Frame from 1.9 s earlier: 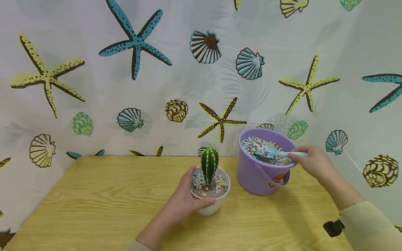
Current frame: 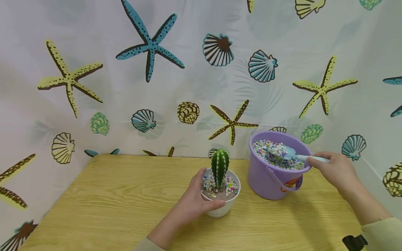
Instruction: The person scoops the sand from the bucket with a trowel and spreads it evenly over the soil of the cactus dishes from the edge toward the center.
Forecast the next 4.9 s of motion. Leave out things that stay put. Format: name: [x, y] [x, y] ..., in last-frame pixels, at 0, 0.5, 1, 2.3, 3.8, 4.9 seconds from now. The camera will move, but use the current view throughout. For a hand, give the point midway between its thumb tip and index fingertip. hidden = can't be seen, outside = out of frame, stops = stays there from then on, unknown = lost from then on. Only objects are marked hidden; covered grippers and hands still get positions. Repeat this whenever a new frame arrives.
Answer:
light blue plastic trowel: [296, 156] [297, 156] [299, 155] [299, 157] [269, 177] [260, 185]
right hand: [287, 155] [288, 155] [289, 153] [290, 154] [262, 173] [254, 179]

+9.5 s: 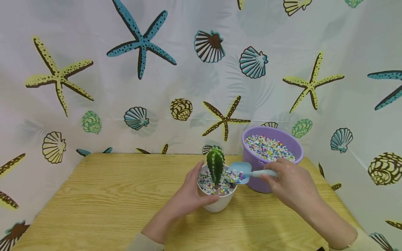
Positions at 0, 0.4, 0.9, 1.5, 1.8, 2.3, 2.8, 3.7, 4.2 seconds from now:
light blue plastic trowel: [252, 174] [253, 174] [252, 174] [252, 173] [251, 172] [251, 171] [251, 170] [251, 169] [259, 167]
right hand: [245, 171] [246, 171] [246, 170] [245, 170] [244, 169] [244, 169] [244, 170] [246, 169] [255, 170]

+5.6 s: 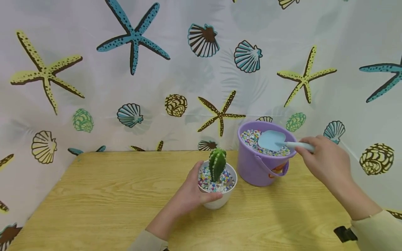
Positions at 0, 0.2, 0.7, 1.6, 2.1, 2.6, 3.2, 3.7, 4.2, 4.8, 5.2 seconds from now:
light blue plastic trowel: [285, 144] [284, 145] [283, 147] [280, 147] [277, 146] [269, 144] [269, 144] [272, 142] [278, 145] stops
right hand: [277, 144] [274, 144] [274, 145] [270, 144] [265, 144] [258, 143] [258, 143] [264, 140] [270, 144] [272, 146] [270, 148]

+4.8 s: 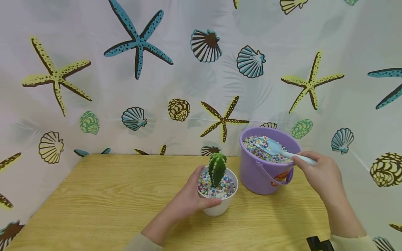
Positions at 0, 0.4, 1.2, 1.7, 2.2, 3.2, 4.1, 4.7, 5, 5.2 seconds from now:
light blue plastic trowel: [284, 153] [283, 154] [280, 156] [268, 160] [261, 167] [251, 177] stops
white pot with cactus: [217, 187] [217, 187] [217, 186] [213, 183] stops
left hand: [201, 175] [200, 175] [201, 175] [197, 172] [196, 171] stops
right hand: [275, 152] [273, 154] [271, 155] [263, 160] [255, 165] [245, 173] stops

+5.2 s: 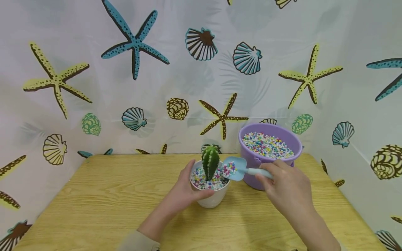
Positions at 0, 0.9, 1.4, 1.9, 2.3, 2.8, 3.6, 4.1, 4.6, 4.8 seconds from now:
light blue plastic trowel: [247, 171] [247, 168] [248, 168] [247, 167] [247, 166] [246, 165] [255, 157] [266, 147] [284, 141] [287, 141]
white pot with cactus: [210, 180] [212, 181] [212, 182] [214, 182] [215, 183] [217, 183] stops
left hand: [193, 169] [195, 171] [196, 170] [196, 171] [197, 172] [200, 173] stops
right hand: [242, 169] [242, 168] [242, 166] [242, 167] [242, 166] [242, 165] [253, 157] [263, 149] [278, 143] [279, 142]

